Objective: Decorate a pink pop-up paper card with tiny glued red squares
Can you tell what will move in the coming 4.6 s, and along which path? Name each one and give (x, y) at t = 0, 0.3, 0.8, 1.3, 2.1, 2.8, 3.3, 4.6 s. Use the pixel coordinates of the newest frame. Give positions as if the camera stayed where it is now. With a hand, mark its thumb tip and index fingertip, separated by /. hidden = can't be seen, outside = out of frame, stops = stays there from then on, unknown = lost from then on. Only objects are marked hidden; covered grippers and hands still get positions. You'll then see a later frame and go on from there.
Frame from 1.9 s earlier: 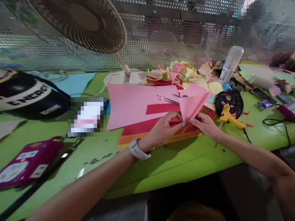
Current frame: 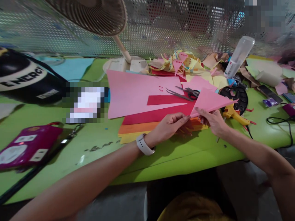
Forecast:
folded pink paper triangle: (208, 101) (210, 101) (207, 103) (202, 102) (194, 98) (195, 98) (190, 104) (190, 105)
left hand: (194, 117)/(190, 124) (193, 117)/(189, 128) (196, 120)/(196, 127) (197, 123)/(192, 128) (185, 115)/(183, 120) (185, 116)/(183, 122) (190, 117)/(190, 121) (188, 121)/(187, 123)
right hand: (196, 109)/(200, 116) (196, 109)/(199, 114) (193, 115)/(194, 118) (193, 113)/(194, 119) (216, 88)/(215, 101) (210, 96)/(211, 104) (206, 100)/(206, 105) (205, 100)/(207, 106)

